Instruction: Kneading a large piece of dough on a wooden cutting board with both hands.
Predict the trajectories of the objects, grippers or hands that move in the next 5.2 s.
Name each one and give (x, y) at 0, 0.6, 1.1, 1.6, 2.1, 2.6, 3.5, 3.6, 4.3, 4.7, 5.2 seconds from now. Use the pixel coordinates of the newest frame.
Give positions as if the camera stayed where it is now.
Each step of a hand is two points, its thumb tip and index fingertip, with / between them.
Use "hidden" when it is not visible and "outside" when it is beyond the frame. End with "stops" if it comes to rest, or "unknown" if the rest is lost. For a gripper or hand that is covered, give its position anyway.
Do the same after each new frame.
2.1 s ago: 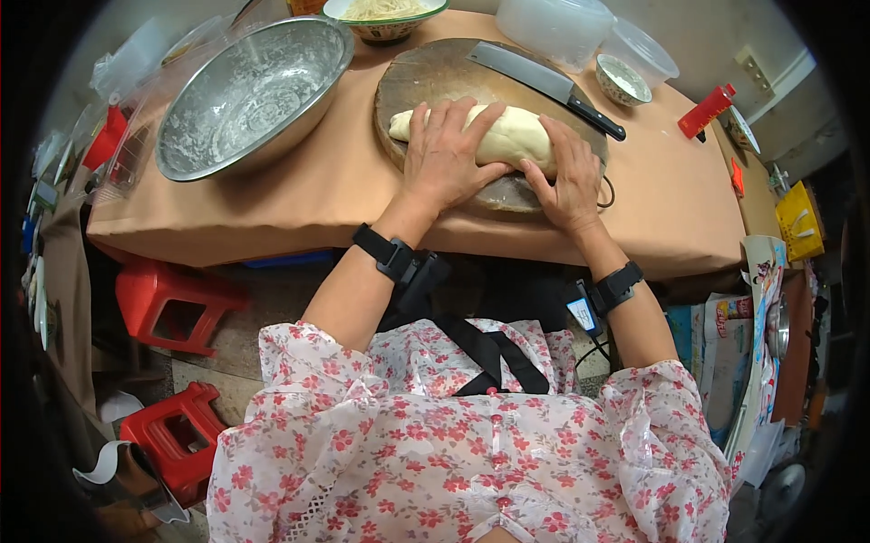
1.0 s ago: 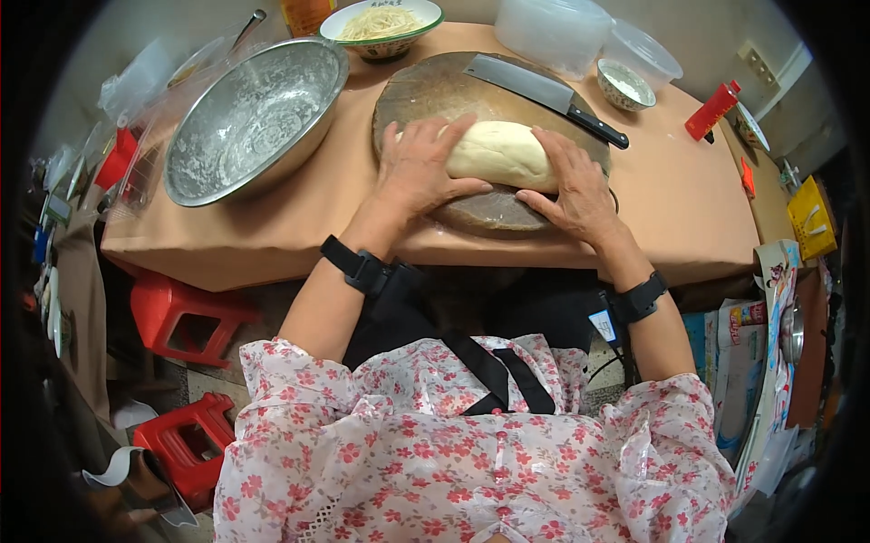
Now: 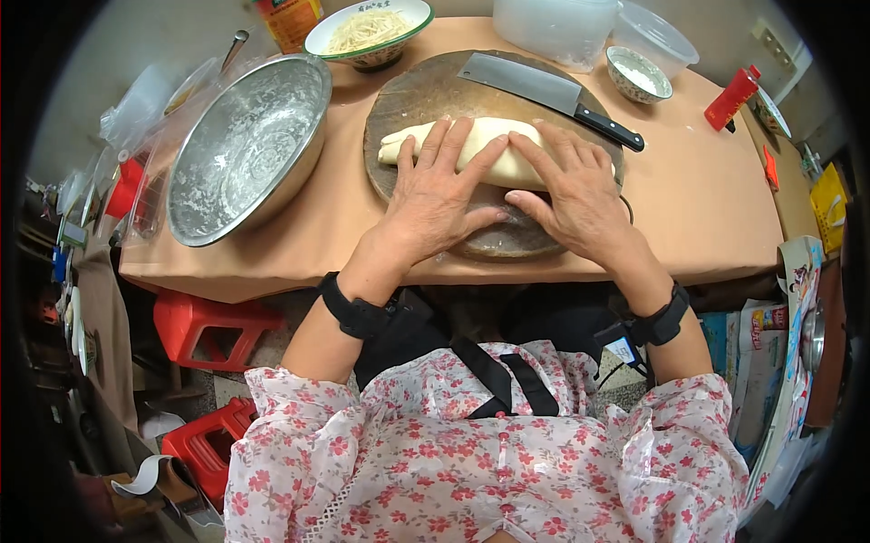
large pale dough log: (492, 149) (493, 139) (493, 197) (490, 183) (486, 162) (488, 172) (490, 174) (490, 180) (480, 109) (492, 113) (495, 218)
left hand: (500, 210)/(500, 140) (497, 173)/(495, 112) (502, 230)/(489, 175) (498, 220)/(494, 155) (508, 194)/(485, 134) (499, 218)/(498, 145) (493, 233)/(492, 149) (491, 246)/(493, 161) (488, 155)/(483, 81) (488, 151)/(487, 88) (487, 250)/(491, 181)
right hand: (515, 191)/(521, 134) (503, 160)/(518, 115) (506, 213)/(525, 165) (514, 193)/(522, 149) (507, 165)/(523, 135) (519, 185)/(518, 139) (520, 202)/(518, 150) (522, 219)/(518, 165) (501, 135)/(501, 88) (517, 145)/(526, 103) (539, 263)/(546, 205)

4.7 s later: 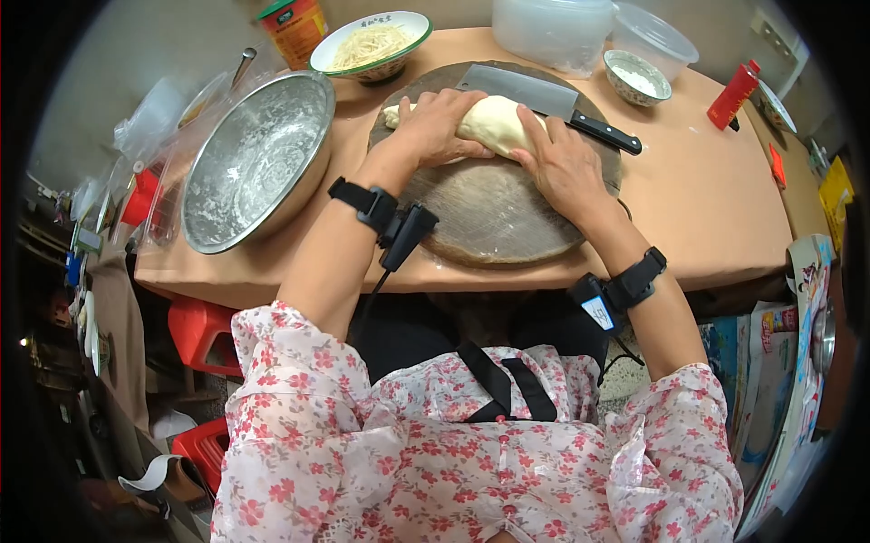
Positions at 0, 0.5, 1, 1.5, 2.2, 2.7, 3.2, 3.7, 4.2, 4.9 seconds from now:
large pale dough log: (489, 124) (492, 226) (495, 201) (496, 162) (485, 188) (488, 172) (496, 183) (500, 173) stops
left hand: (487, 160)/(485, 99) (485, 257)/(487, 190) (510, 235)/(514, 168) (518, 185)/(503, 131) (462, 223)/(448, 158) (443, 205)/(430, 157) (508, 226)/(517, 153) (501, 198)/(501, 147) (498, 189)/(480, 134) (453, 206)/(429, 142)
right hand: (515, 154)/(522, 112) (537, 269)/(542, 212) (514, 230)/(526, 170) (527, 128)/(525, 131) (502, 235)/(507, 167) (527, 166)/(537, 148) (514, 236)/(531, 159) (512, 209)/(530, 144) (526, 163)/(544, 145) (563, 192)/(572, 156)

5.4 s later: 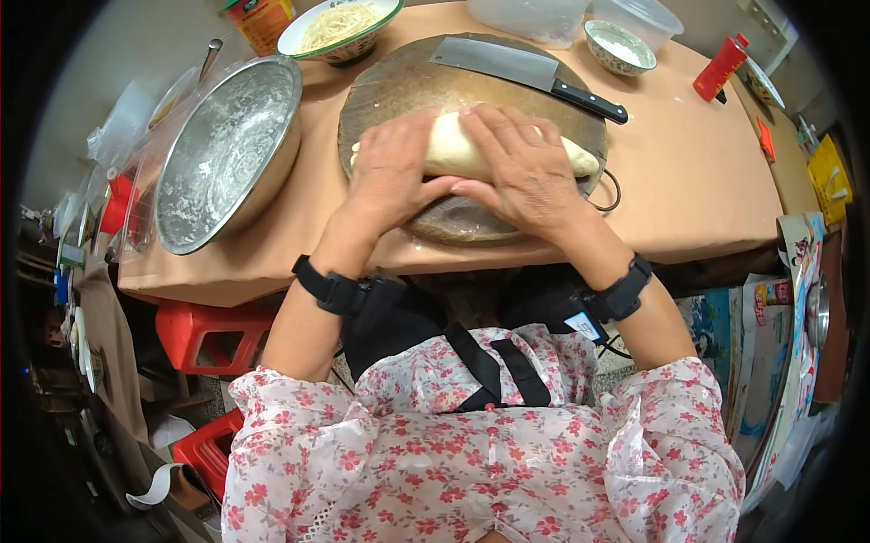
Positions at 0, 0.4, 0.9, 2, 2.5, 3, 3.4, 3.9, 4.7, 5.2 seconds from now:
left hand: (452, 180)/(436, 112) (421, 180)/(401, 120) (459, 167)/(444, 110) (437, 171)/(424, 123) (459, 188)/(431, 115) (476, 199)/(451, 122) (426, 196)/(400, 132) (421, 203)/(411, 149) (469, 179)/(459, 123) (430, 192)/(398, 126)
right hand: (458, 181)/(476, 112) (552, 181)/(566, 131) (459, 157)/(463, 108) (550, 122)/(559, 109) (487, 153)/(501, 107) (448, 187)/(471, 115) (512, 172)/(535, 105) (543, 189)/(560, 146) (449, 186)/(460, 119) (542, 172)/(564, 124)

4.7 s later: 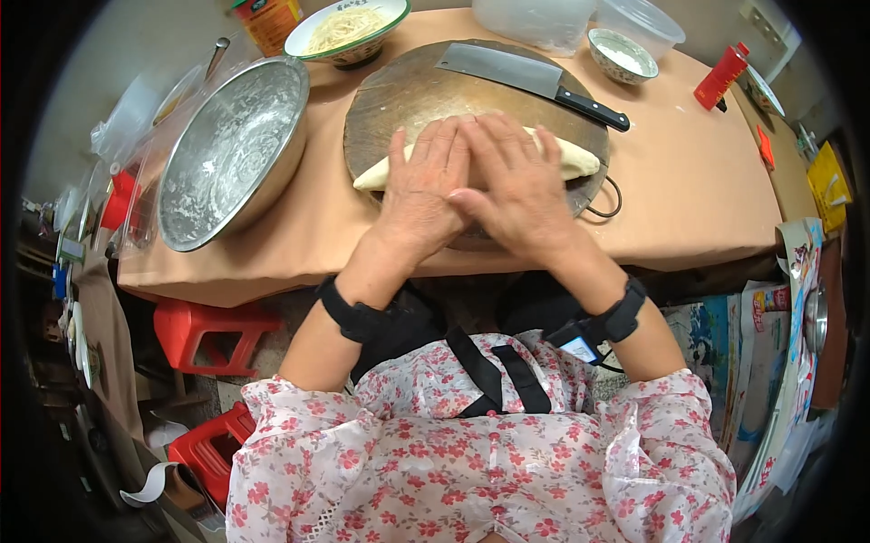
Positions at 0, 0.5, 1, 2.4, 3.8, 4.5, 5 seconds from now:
left hand: (475, 182)/(467, 126) (436, 194)/(406, 127) (473, 196)/(460, 119) (517, 215)/(517, 131) (455, 186)/(428, 113) (424, 168)/(413, 135) (483, 183)/(469, 111)
right hand: (456, 188)/(469, 122) (546, 177)/(569, 130) (478, 194)/(486, 126) (519, 176)/(543, 111) (520, 178)/(538, 110) (546, 147)/(549, 125) (499, 169)/(483, 120)

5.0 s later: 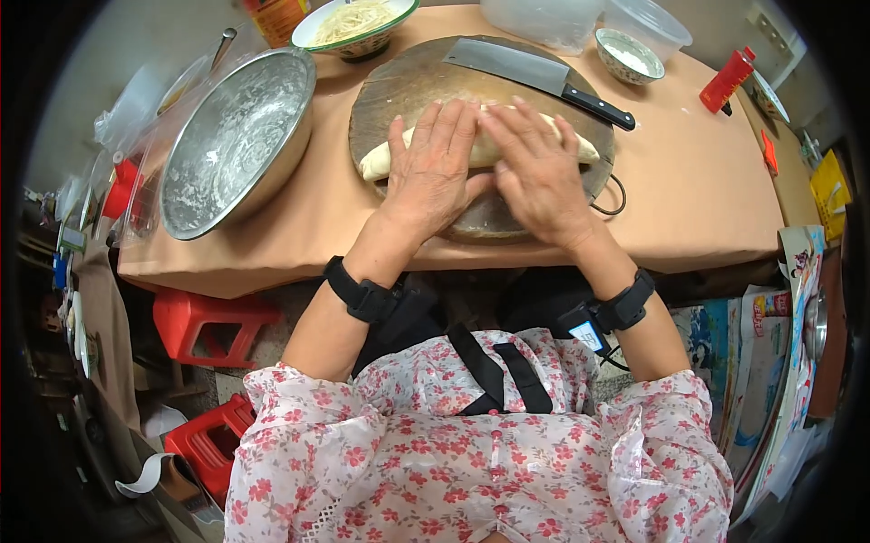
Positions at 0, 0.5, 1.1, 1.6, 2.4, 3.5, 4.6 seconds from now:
left hand: (486, 178)/(473, 105) (452, 174)/(424, 109) (487, 176)/(481, 104) (488, 194)/(473, 113) (475, 168)/(456, 102) (453, 188)/(428, 121) (425, 185)/(415, 131)
right hand: (502, 164)/(486, 114) (530, 159)/(555, 103) (480, 189)/(498, 110) (525, 178)/(555, 111) (529, 161)/(549, 110) (574, 145)/(570, 127) (555, 179)/(566, 135)

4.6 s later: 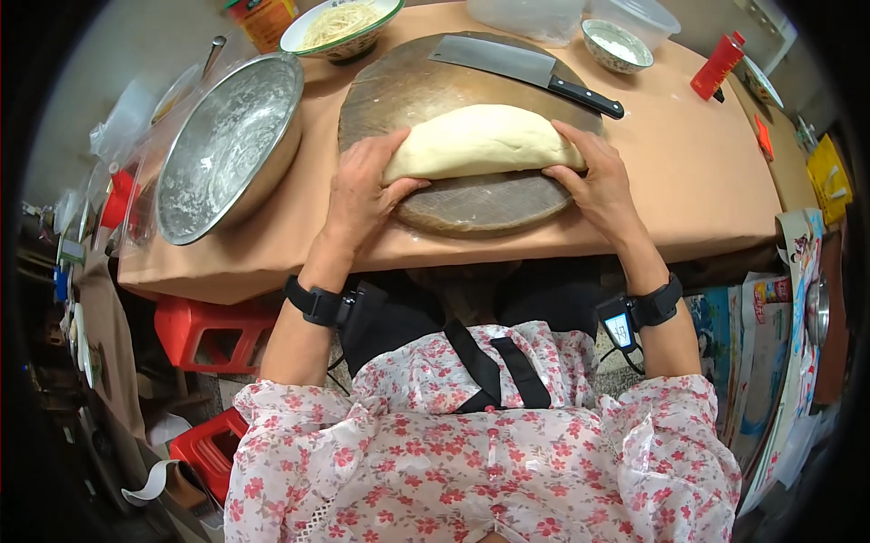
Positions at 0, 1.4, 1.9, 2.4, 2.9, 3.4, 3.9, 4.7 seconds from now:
large pale dough log: (476, 140) (462, 117) (470, 116) (462, 115) stops
left hand: (416, 181)/(404, 129) (452, 154)/(446, 87) (442, 160)/(406, 93) (485, 145)/(474, 77) (418, 164)/(381, 100) (436, 158)/(389, 91) (418, 160)/(374, 101) (451, 163)/(439, 86)
right hand: (546, 171)/(555, 126) (452, 145)/(454, 97) (530, 144)/(555, 95) (455, 136)/(479, 75) (529, 144)/(552, 98) (426, 163)/(440, 94) (496, 141)/(520, 89) (439, 168)/(454, 93)

